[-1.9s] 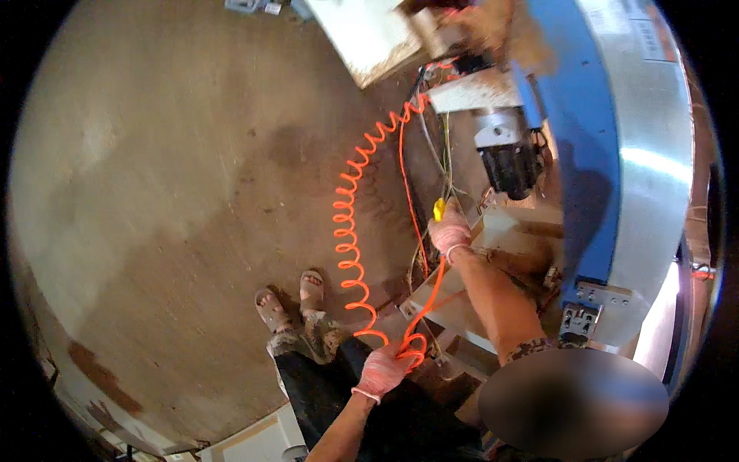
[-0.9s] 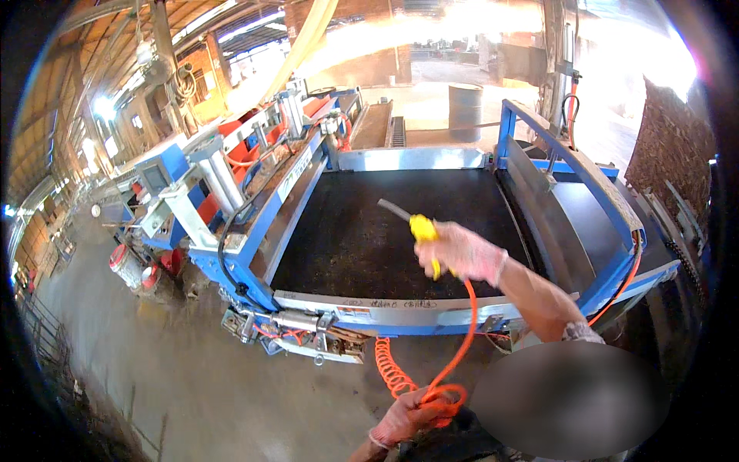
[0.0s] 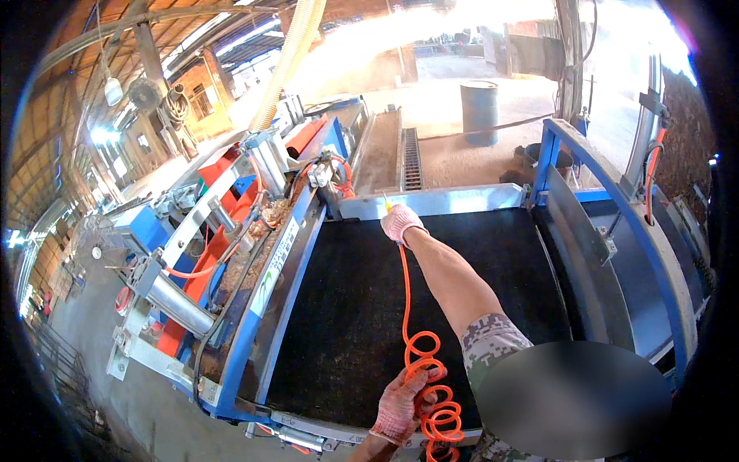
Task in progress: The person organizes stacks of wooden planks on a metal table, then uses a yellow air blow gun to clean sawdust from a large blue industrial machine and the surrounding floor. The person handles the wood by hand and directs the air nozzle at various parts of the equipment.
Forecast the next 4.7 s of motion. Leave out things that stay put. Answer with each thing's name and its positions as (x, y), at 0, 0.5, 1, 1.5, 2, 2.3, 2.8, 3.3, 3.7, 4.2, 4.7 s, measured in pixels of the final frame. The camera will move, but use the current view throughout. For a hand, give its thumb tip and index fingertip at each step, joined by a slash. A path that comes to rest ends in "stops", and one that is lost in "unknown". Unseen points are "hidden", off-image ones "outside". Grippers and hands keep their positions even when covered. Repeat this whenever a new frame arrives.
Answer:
yellow air blow gun: (389, 208) (387, 201) (389, 202) (386, 197) (398, 215) (476, 218) outside outside (342, 461) (323, 438) (343, 437)
orange coiled air hose: (425, 370) (427, 364) (427, 368) (416, 366) (424, 373) (454, 407) outside outside (360, 453) (361, 441) (377, 447)
left hand: (423, 372)/(429, 364) (426, 364)/(431, 356) (422, 371)/(426, 362) (424, 365)/(426, 356) (434, 373)/(438, 361) (459, 420)/(467, 407) outside outside outside outside outside
right hand: (388, 226)/(392, 227) (384, 215)/(387, 216) (376, 225)/(378, 227) (379, 216)/(380, 217) (392, 218)/(394, 220) (461, 231)/(464, 229) outside outside outside/(340, 455) (334, 442)/(335, 435) outside

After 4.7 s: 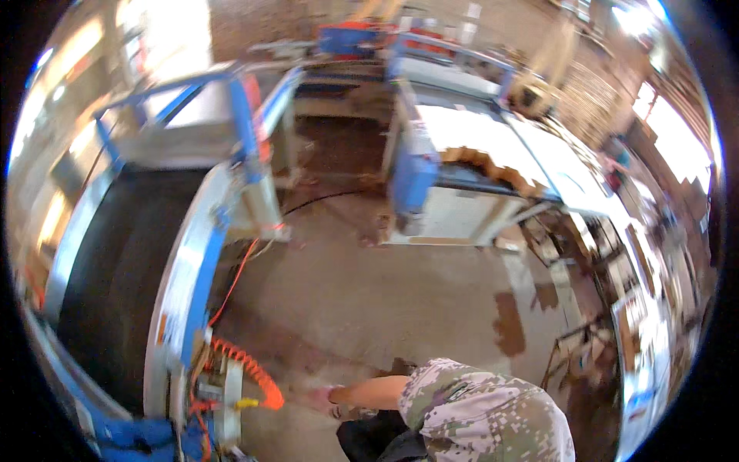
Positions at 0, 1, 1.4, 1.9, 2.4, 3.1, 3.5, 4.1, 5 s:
left hand: outside (468, 332)/(460, 332) (511, 293)/(504, 296) (557, 265)/(554, 265) (572, 260)/(570, 262) (636, 254)/(632, 255) (646, 261)/(644, 253) (646, 254)/(643, 254) (651, 260)/(649, 250)
right hand: (315, 407)/(307, 404) (520, 405)/(514, 408) (551, 369)/(550, 369) (592, 309)/(590, 311) (610, 279)/(608, 284) (646, 270)/(647, 277) (650, 270)/(652, 276) (649, 257)/(648, 263) (647, 256)/(648, 262)

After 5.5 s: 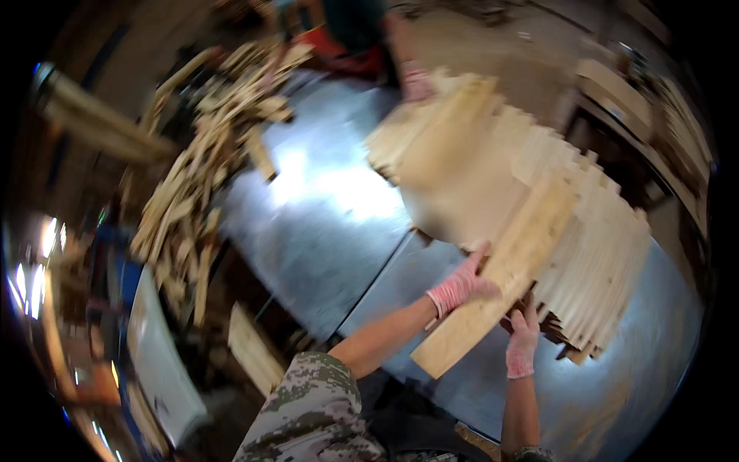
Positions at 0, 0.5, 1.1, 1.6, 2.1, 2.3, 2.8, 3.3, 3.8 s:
small bundle of wooden planks: (499, 271) (244, 321) (256, 325) (266, 327) hidden hidden hidden hidden hidden
left hand: (502, 291)/(490, 241) (266, 370)/(250, 335) (281, 336)/(261, 336) (279, 339)/(264, 339) (358, 344)/(359, 336) (436, 333)/(435, 316) (512, 304)/(499, 284) (509, 304)/(488, 279) (533, 295)/(521, 279)
right hand: (518, 311)/(529, 292) (333, 336)/(343, 311) (310, 368)/(325, 357) (320, 371)/(332, 358) (402, 380)/(413, 366) (491, 371)/(504, 360) (601, 342)/(606, 348) (602, 323)/(603, 319) (620, 314)/(619, 314)

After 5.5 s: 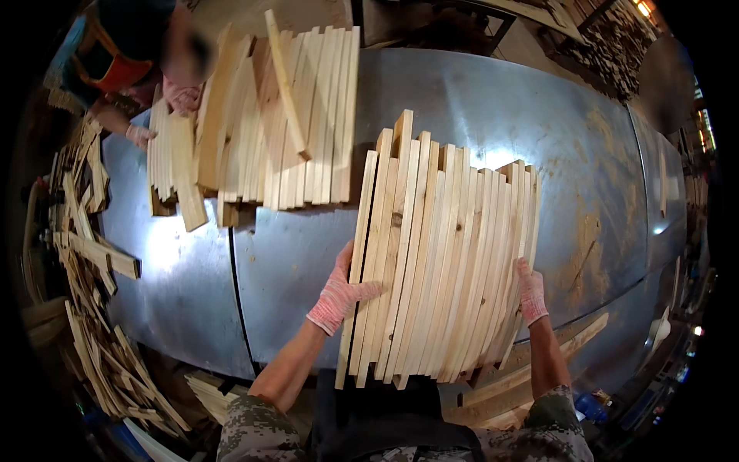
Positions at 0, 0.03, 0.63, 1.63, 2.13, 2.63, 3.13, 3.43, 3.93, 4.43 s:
large stack of wooden planks: (439, 263) (435, 266) (254, 426) outside outside hidden hidden hidden hidden hidden
reddish wooden plank: hidden hidden hidden hidden hidden outside outside outside outside (242, 426)
left hand: (383, 286)/(357, 243) (380, 292)/(355, 247) outside/(210, 444) outside outside outside outside outside outside outside
right hand: (519, 257)/(514, 270) (519, 262)/(515, 274) (365, 398)/(358, 358) outside outside outside outside outside outside (250, 435)/(247, 420)

